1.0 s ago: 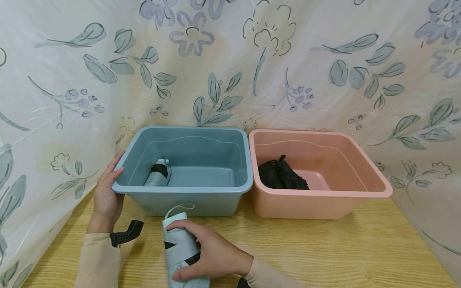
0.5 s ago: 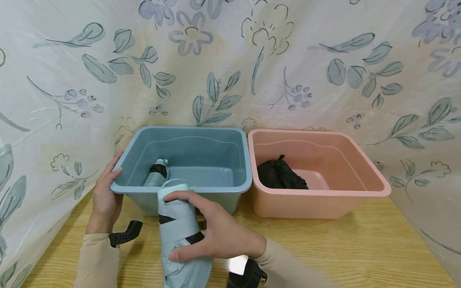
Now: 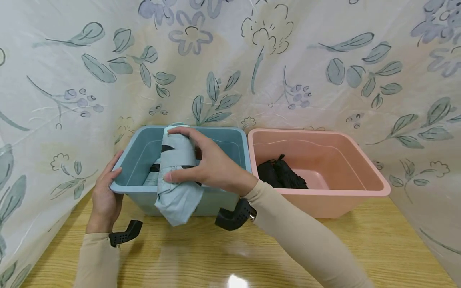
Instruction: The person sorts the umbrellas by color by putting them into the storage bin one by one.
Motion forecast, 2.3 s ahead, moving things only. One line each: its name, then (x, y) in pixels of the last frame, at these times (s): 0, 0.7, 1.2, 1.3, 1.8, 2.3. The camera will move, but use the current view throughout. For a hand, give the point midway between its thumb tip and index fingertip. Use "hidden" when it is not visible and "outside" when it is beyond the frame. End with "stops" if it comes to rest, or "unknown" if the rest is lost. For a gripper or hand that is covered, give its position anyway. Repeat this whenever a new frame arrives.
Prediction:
light blue folded umbrella: (179, 173) (174, 153) (173, 163) (172, 166) (172, 172) (174, 173)
right hand: (168, 153) (169, 133) (166, 148) (166, 151) (166, 160) (165, 159)

